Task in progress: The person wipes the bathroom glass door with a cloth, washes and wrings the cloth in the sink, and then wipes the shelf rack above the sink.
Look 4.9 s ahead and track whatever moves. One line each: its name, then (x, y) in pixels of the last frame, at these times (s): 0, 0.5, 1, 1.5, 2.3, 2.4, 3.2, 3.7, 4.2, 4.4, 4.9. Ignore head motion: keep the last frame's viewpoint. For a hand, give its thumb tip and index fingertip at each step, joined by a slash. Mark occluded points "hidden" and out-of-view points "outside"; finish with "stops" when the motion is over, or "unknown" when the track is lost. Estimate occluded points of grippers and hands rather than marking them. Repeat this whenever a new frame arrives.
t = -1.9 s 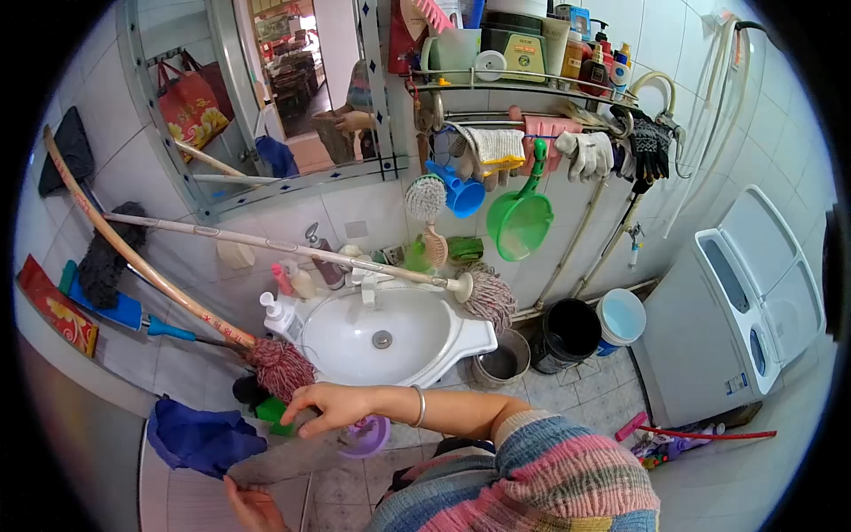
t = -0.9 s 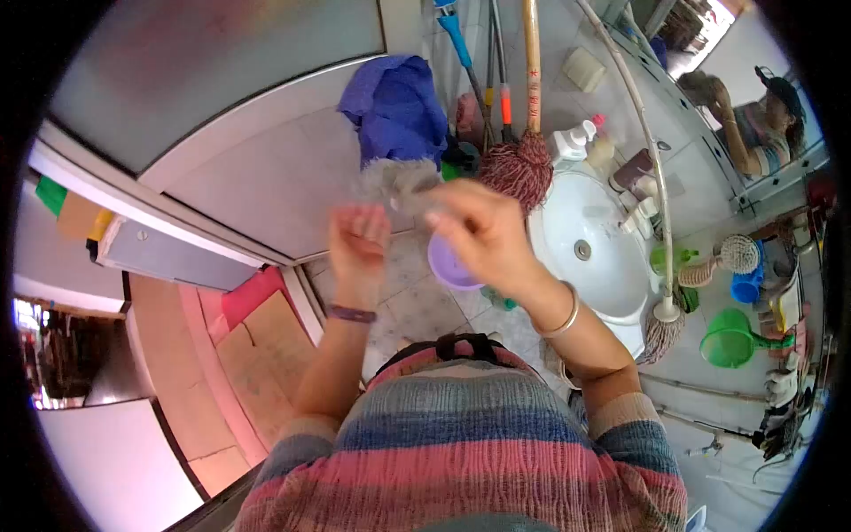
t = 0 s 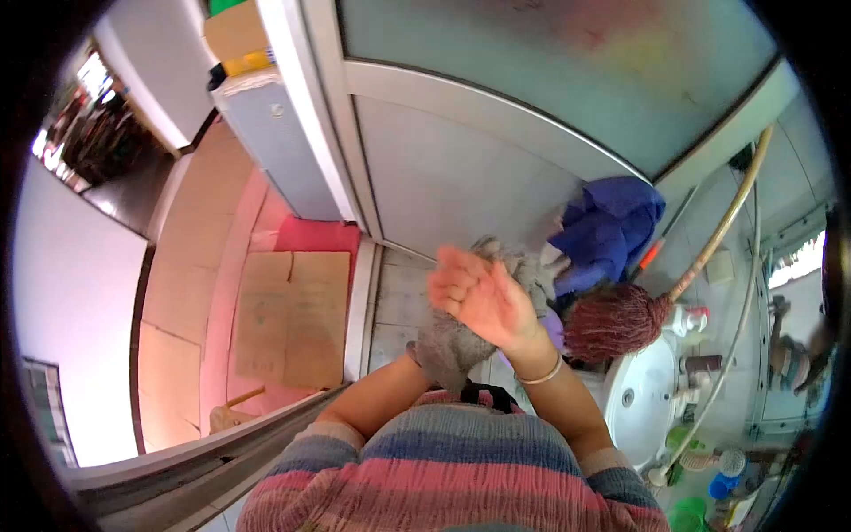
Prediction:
grey cleaning cloth: (459, 335) (409, 260) (405, 155) (532, 155) (505, 131) (422, 111) (486, 135) (550, 172) (469, 143) (442, 142) (457, 143)
left hand: (453, 283)/(479, 269) (384, 232)/(371, 231) (355, 142)/(360, 124) (365, 71)/(369, 49) (346, 52)/(335, 23) (347, 51)/(336, 22) (341, 53)/(333, 26) (344, 67)/(334, 34) stops
right hand: (500, 259)/(448, 250) (357, 268)/(347, 235) (369, 152)/(368, 140) (492, 134)/(506, 133) (482, 112)/(499, 109) (393, 104)/(407, 92) (431, 108)/(446, 101) (480, 119)/(490, 119) (436, 115)/(443, 112) (400, 112)/(407, 111) (417, 112)/(423, 110)

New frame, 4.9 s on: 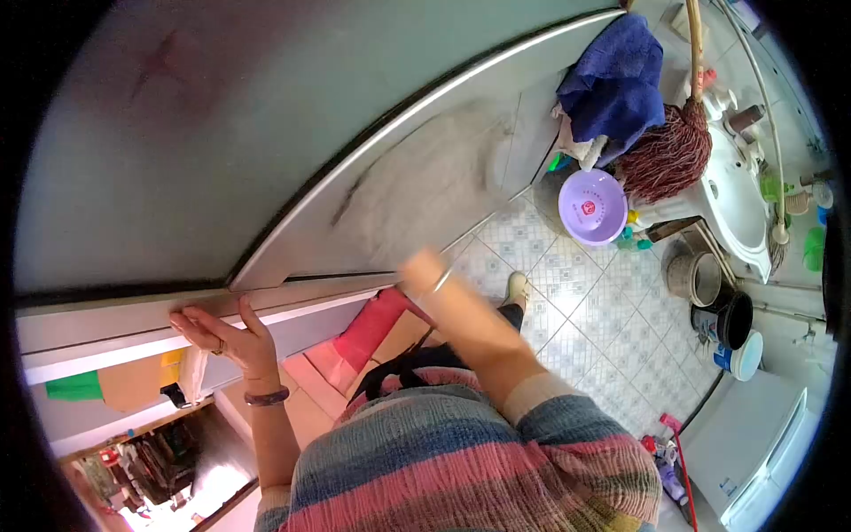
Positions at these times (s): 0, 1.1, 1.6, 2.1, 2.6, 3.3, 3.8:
grey cleaning cloth: (423, 184) (428, 207) (405, 188) (423, 206) (416, 202) (402, 210) (499, 122)
right hand: (348, 208)/(347, 197) (364, 213)/(364, 189) (389, 189)/(367, 171) (366, 210)/(368, 180) (368, 195)/(370, 166) (366, 192)/(368, 161) (443, 116)/(452, 100)

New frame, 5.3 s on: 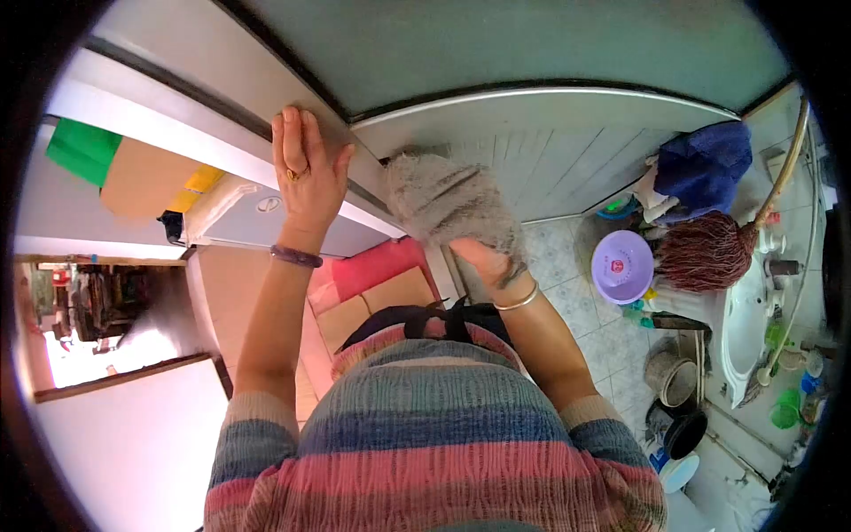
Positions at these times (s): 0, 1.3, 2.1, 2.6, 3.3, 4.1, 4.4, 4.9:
grey cleaning cloth: (449, 203) (405, 153) (223, 118) hidden hidden (69, 117) hidden hidden
left hand: (346, 145)/(309, 111) (301, 263)/(299, 244) (295, 269)/(290, 255) (301, 250)/(298, 236) (287, 240)/(285, 231) (95, 218)/(61, 201) unknown
right hand: (444, 222)/(424, 191) (374, 164)/(367, 138) (270, 119)/(201, 90) unknown

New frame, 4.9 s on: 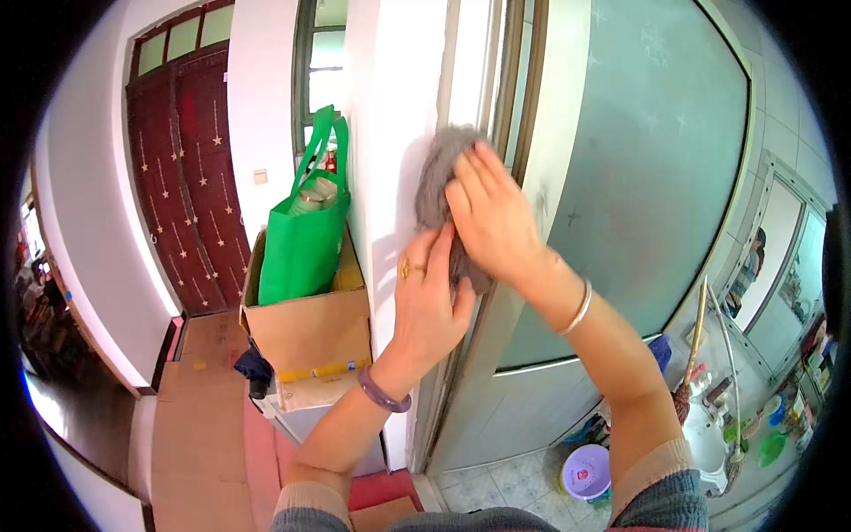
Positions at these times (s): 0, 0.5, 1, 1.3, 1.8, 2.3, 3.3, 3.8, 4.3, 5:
grey cleaning cloth: (449, 189) (465, 78) (466, 176) (541, 262) (692, 177) (615, 85) outside outside outside outside
left hand: (457, 276)/(447, 222) (482, 216)/(464, 138) (458, 264)/(457, 211) (489, 280)/(491, 236) (534, 268)/(534, 220) (534, 272)/(529, 222) (540, 274)/(525, 229) (528, 275)/(516, 234) (541, 270)/(529, 226) (533, 274)/(516, 227)
right hand: (458, 208)/(461, 190) (482, 52)/(479, 37) (485, 177)/(482, 156) (553, 271)/(551, 254) (681, 183)/(682, 169) (608, 98)/(638, 64) outside outside outside outside

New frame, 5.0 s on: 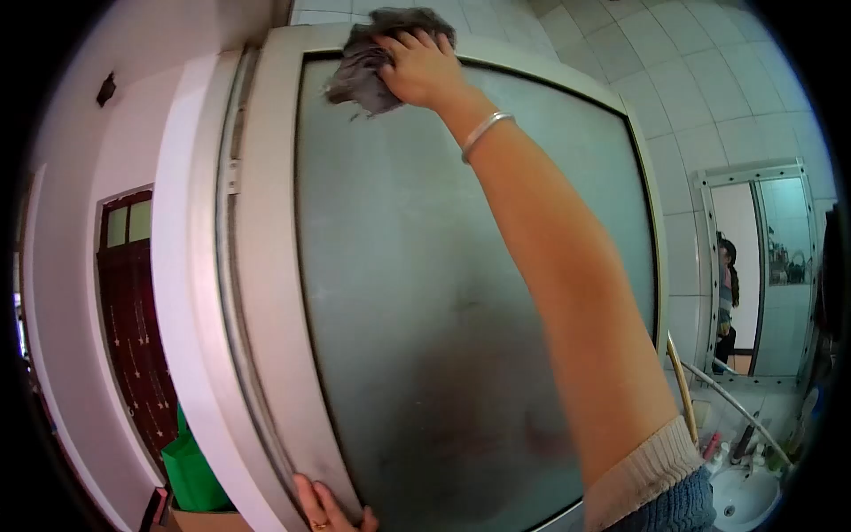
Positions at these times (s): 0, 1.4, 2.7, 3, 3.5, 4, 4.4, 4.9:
grey cleaning cloth: (383, 60) (578, 233) (616, 105) (543, 80) (597, 102) (622, 135) (611, 106) (607, 105)
left hand: (367, 513)/(316, 482) (364, 510)/(315, 479) (405, 492)/(331, 475) (409, 494)/(335, 470) (384, 513)/(316, 477) (423, 481)/(349, 456) (380, 504)/(329, 473) (393, 492)/(349, 467)
right hand: (381, 67)/(386, 39) (573, 199)/(557, 187) (596, 98)/(593, 92) (552, 84)/(546, 80) (598, 100)/(593, 91) (622, 142)/(621, 128) (605, 105)/(600, 100) (591, 106)/(589, 96)

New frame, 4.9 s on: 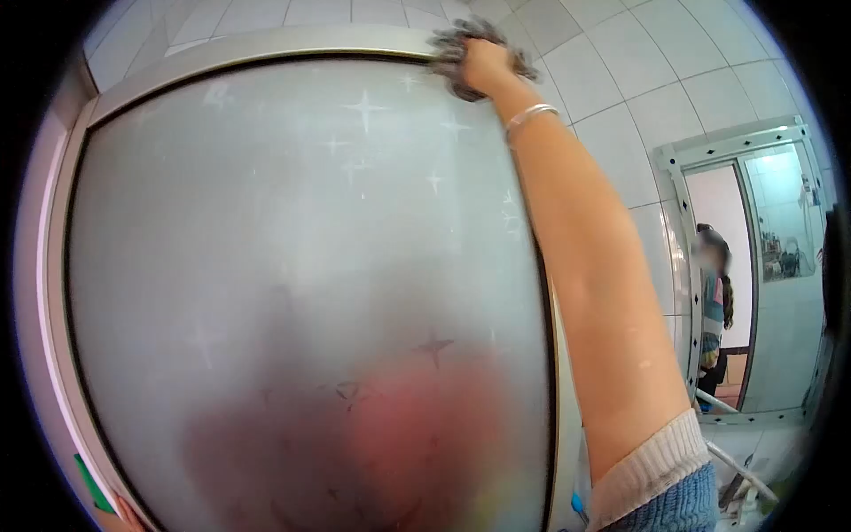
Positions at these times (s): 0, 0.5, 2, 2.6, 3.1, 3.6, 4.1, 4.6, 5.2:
grey cleaning cloth: (476, 59) (384, 135) (558, 382) (559, 424) (556, 410) (562, 417) (561, 410) (569, 406) (564, 402)
right hand: (446, 65)/(446, 54) (415, 146)/(417, 141) (567, 403)/(561, 363) (565, 428)/(559, 394) (565, 421)/(563, 385) (570, 419)/(564, 383) (575, 408)/(566, 377) (583, 399)/(579, 360) (585, 397)/(564, 366)

